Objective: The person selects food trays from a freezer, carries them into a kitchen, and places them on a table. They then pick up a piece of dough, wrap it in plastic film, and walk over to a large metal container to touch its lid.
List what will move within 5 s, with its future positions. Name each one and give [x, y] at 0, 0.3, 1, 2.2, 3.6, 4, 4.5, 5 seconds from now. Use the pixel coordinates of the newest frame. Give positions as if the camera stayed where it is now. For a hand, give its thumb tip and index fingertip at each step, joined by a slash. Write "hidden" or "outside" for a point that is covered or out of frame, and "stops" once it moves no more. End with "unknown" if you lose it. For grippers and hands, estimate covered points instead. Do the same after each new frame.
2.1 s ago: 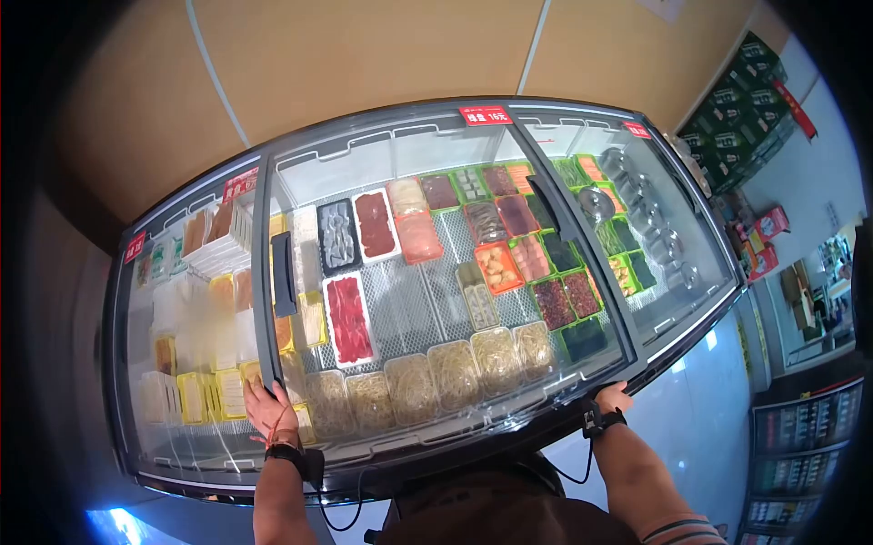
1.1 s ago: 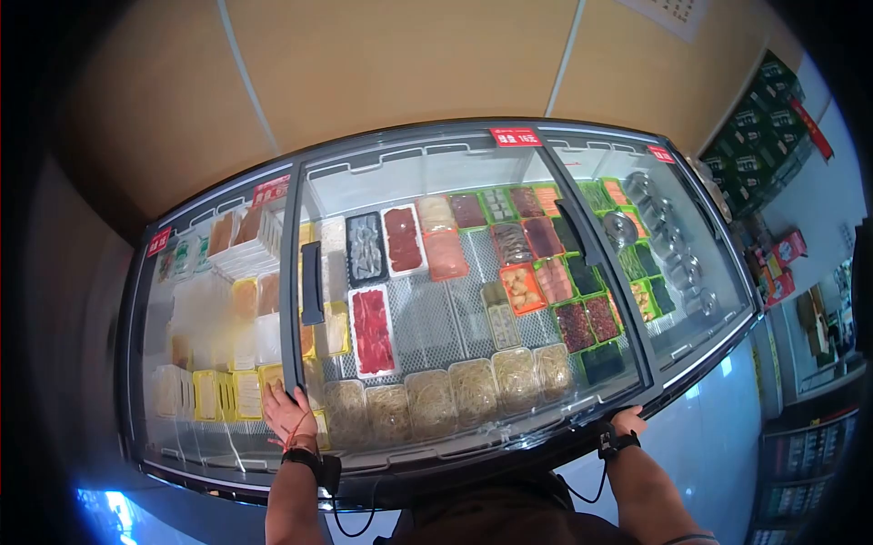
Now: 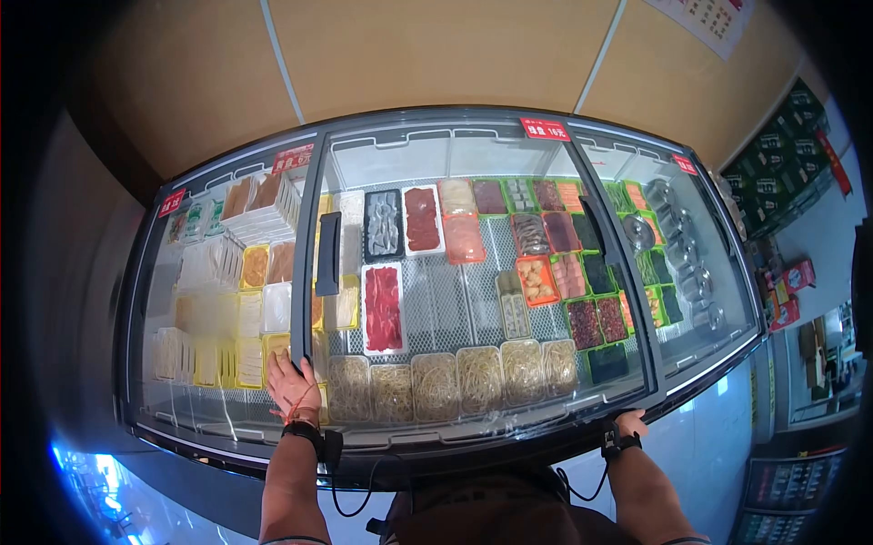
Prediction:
sliding glass freezer lid: [471, 274] [471, 274] [468, 259] [328, 252] [347, 231] stops
orange tray of pink meat slices: [464, 238] [464, 238] [464, 238] [464, 238] [500, 228] [500, 231] [500, 230] [498, 238]
right hand: [641, 410]/[630, 424] [637, 409]/[629, 424] [623, 255]/[621, 251] [530, 238]/[531, 233] [493, 242]/[513, 217] [488, 249]/[509, 223] [471, 233]/[474, 214] [459, 253]/[457, 251]

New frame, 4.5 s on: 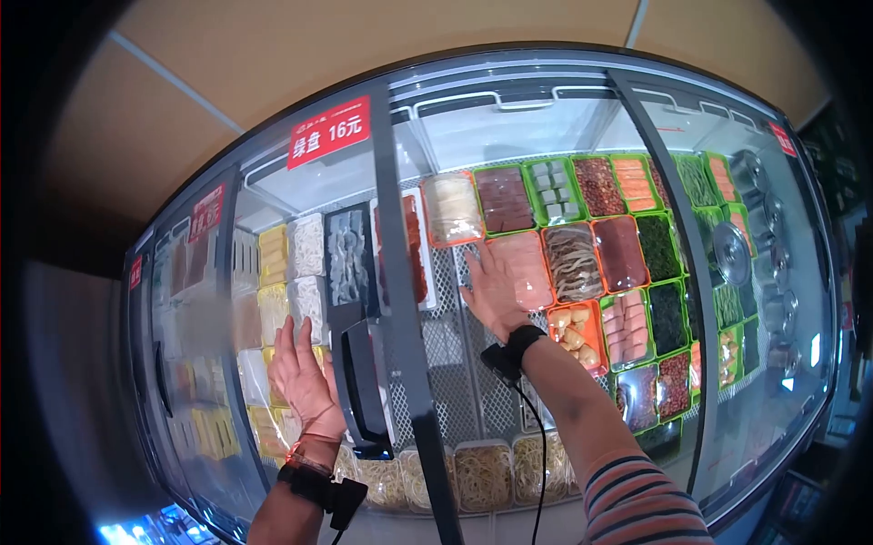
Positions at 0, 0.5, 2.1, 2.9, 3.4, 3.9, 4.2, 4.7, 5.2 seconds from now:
narrow clear food tray: [536, 381] [536, 381] [536, 381] [536, 381] [536, 381] [536, 379] [535, 376] [530, 362] [533, 355]
right hand: [467, 287]/[471, 253] [456, 308]/[454, 301] unknown

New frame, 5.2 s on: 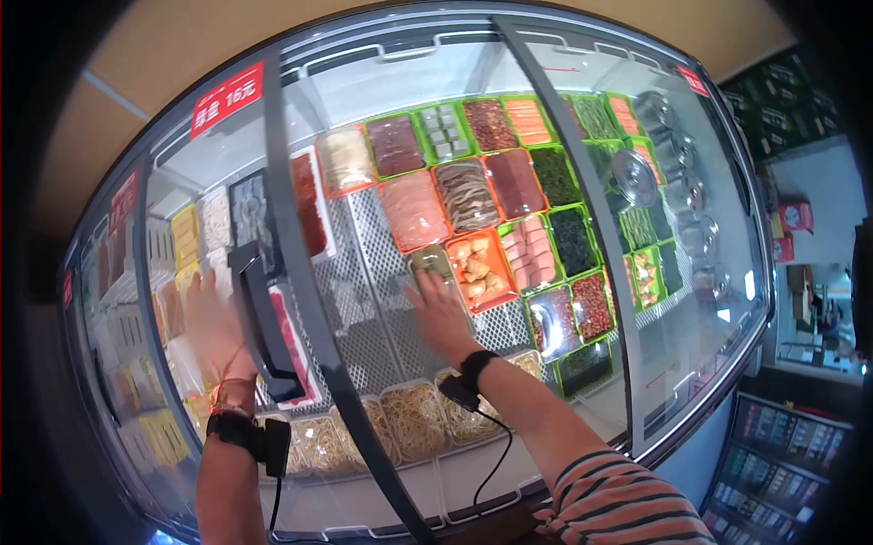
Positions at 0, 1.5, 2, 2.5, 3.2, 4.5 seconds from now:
right hand: [421, 314]/[411, 284] [411, 389]/[403, 368] [431, 336]/[417, 323] [429, 340]/[416, 316] [546, 394]/[550, 361] [670, 431]/[687, 420]

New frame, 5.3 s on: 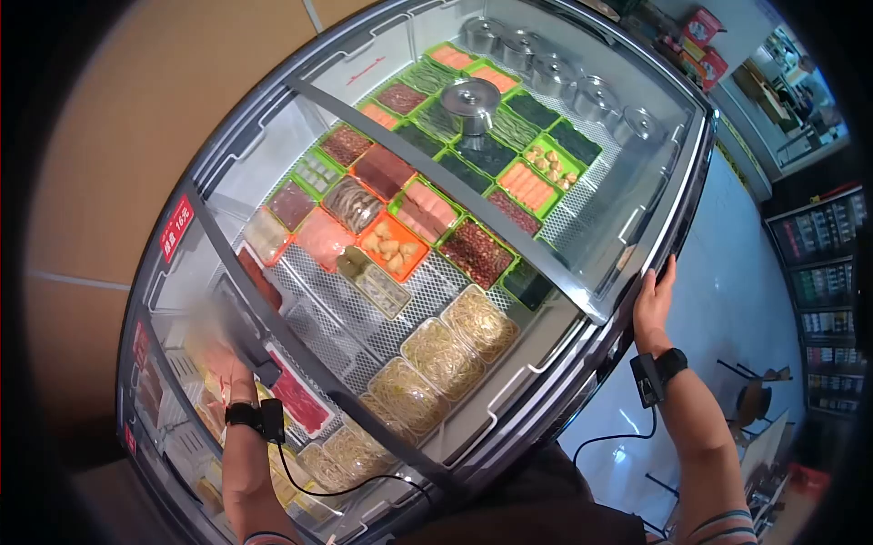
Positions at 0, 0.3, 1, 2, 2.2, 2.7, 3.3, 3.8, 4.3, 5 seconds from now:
sliding glass freezer lid: [198, 395] [246, 351] [305, 286] [294, 329] stops
left hand: [225, 332]/[207, 326] [271, 261]/[255, 251] [337, 179]/[318, 173] [290, 518]/[264, 514] [288, 522]/[264, 519] [273, 517]/[256, 523] [269, 523]/[263, 529] stops
right hand: [653, 271]/[672, 254] [654, 270]/[673, 255] [655, 273]/[678, 256] [645, 268]/[668, 252] [622, 298]/[652, 289] [614, 317]/[621, 323] [621, 306]/[624, 319] stops

